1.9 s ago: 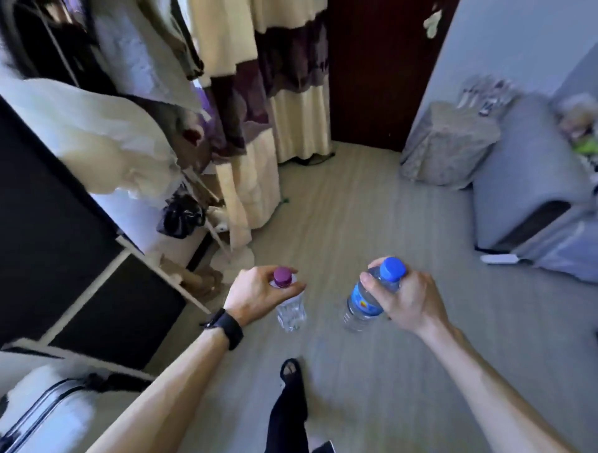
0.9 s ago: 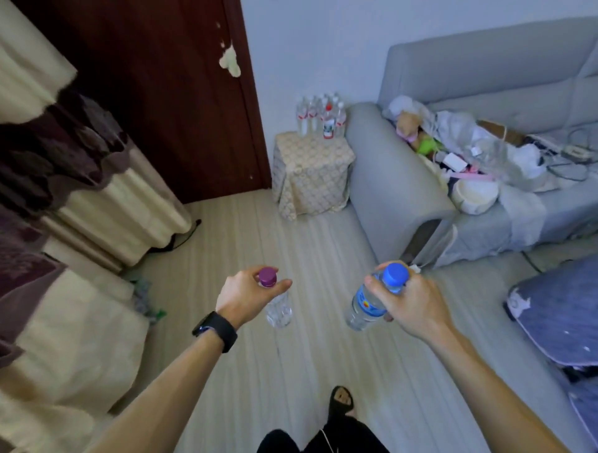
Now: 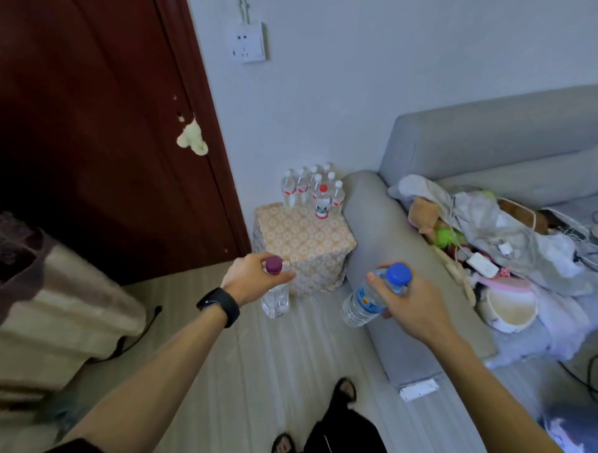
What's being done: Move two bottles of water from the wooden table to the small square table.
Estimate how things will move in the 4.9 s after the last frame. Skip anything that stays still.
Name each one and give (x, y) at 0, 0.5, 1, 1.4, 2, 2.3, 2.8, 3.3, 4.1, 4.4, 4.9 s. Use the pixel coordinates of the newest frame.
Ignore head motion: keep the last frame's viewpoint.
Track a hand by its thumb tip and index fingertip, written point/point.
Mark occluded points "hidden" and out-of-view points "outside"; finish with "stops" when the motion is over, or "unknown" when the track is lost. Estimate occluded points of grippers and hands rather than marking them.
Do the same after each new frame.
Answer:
small clear bottle with purple cap: (275, 290) (289, 210) (278, 199) (285, 211) (283, 215) (284, 210) (292, 193) stops
small water bottle with blue cap and blue label: (372, 298) (353, 195) (322, 181) (308, 200) (305, 208) (305, 205) (302, 185) stops
left hand: (296, 271)/(284, 266) (300, 193)/(286, 197) (284, 184)/(269, 187) (292, 209)/(281, 207) (289, 212)/(281, 209) (291, 207)/(282, 206) (295, 191)/(288, 189) (295, 189)/(291, 186) (292, 194)/(284, 191) (288, 178)/(283, 179) (275, 203)/(267, 205)
right hand: (369, 278)/(372, 269) (349, 174)/(359, 191) (317, 173)/(321, 171) (301, 196)/(304, 195) (298, 208)/(309, 203) (303, 200)/(309, 198) (300, 181)/(305, 175) (301, 183)/(305, 178) (309, 177)/(312, 174) (313, 171)/(313, 172) (289, 175)/(286, 176)

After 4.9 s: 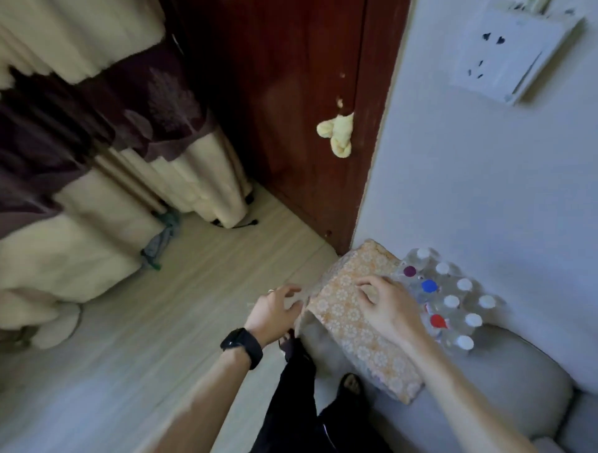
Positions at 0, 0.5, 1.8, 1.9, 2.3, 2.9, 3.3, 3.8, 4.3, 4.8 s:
left hand: (301, 301)/(300, 287) outside unknown
right hand: (356, 292)/(353, 286) (44, 395)/(44, 388) unknown

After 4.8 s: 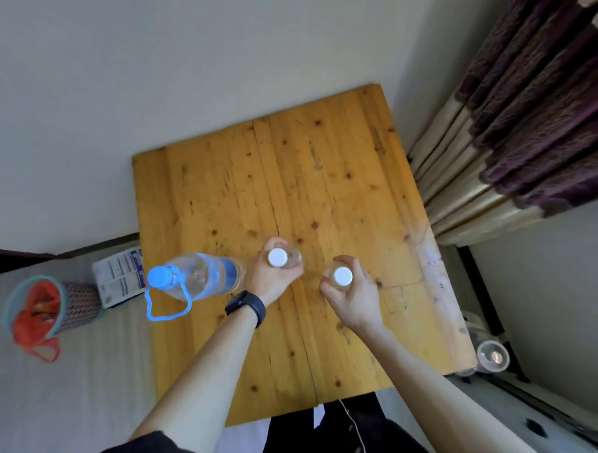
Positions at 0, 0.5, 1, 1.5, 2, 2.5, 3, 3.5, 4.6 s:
water bottle with white cap and red label: (285, 258) (300, 256) (271, 373) outside outside outside outside hidden hidden
water bottle with white cap and red label: (338, 276) (351, 283) outside outside outside outside hidden hidden hidden
left hand: (304, 262)/(289, 250) (316, 261)/(300, 256) (288, 383)/(284, 375) outside outside unknown
right hand: (322, 284)/(333, 265) (351, 264)/(357, 269) outside/(381, 452) outside unknown

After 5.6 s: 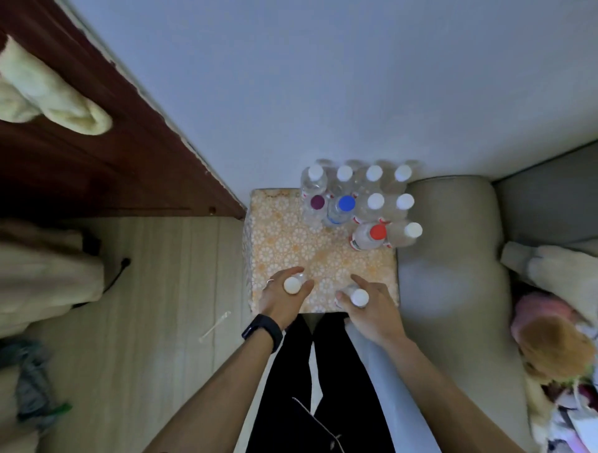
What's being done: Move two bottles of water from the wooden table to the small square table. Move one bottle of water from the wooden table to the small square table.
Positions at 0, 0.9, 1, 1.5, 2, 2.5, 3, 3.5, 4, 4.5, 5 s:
water bottle with white cap and red label: (295, 285) (307, 284) (308, 279) (319, 230) (319, 231) (319, 229) (318, 230) (320, 232) (320, 232) hidden hidden
water bottle with white cap and red label: (352, 294) (345, 274) (346, 271) (347, 236) (347, 232) (344, 230) (344, 231) (347, 235) (347, 235) hidden hidden
left hand: (313, 279)/(306, 269) (313, 292)/(310, 278) (317, 283)/(311, 271) (327, 235)/(324, 221) (328, 236)/(323, 223) (327, 234)/(324, 222) (327, 236)/(322, 222) (316, 247)/(309, 208) (288, 252)/(275, 221) (110, 438)/(74, 409) unknown
right hand: (336, 291)/(351, 275) (338, 278)/(355, 273) (340, 274)/(357, 271) (341, 238)/(355, 231) (340, 232)/(351, 224) (339, 230)/(351, 225) (340, 232)/(351, 224) (368, 265)/(364, 237) (387, 282)/(370, 254) (186, 340)/(169, 322) unknown

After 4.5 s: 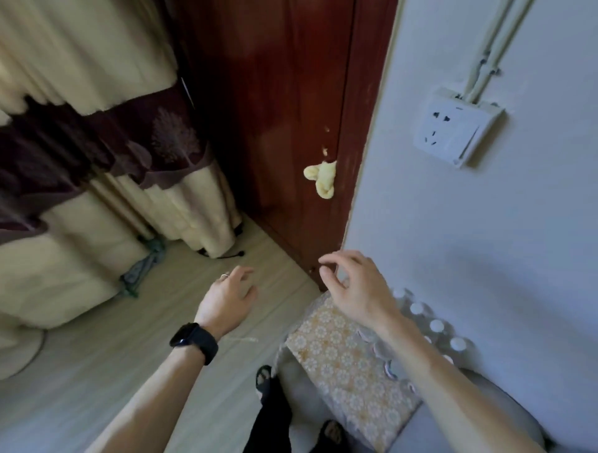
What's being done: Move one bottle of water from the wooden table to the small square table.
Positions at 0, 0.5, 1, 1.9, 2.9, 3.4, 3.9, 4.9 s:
left hand: (256, 285)/(252, 268) outside unknown
right hand: (324, 269)/(319, 264) outside/(8, 351) unknown

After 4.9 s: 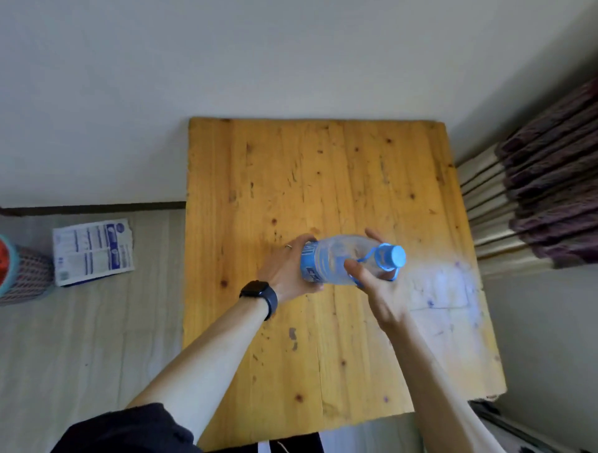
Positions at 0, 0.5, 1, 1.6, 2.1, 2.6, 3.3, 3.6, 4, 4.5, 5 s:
large water bottle with blue cap and handle: (342, 260) (363, 294) (411, 380) outside hidden hidden hidden hidden hidden hidden hidden
left hand: (325, 285)/(314, 242) (334, 308)/(344, 265) (366, 406)/(398, 343) outside unknown
right hand: (346, 264)/(359, 235) (396, 292)/(391, 280) (492, 388)/(476, 388) outside unknown

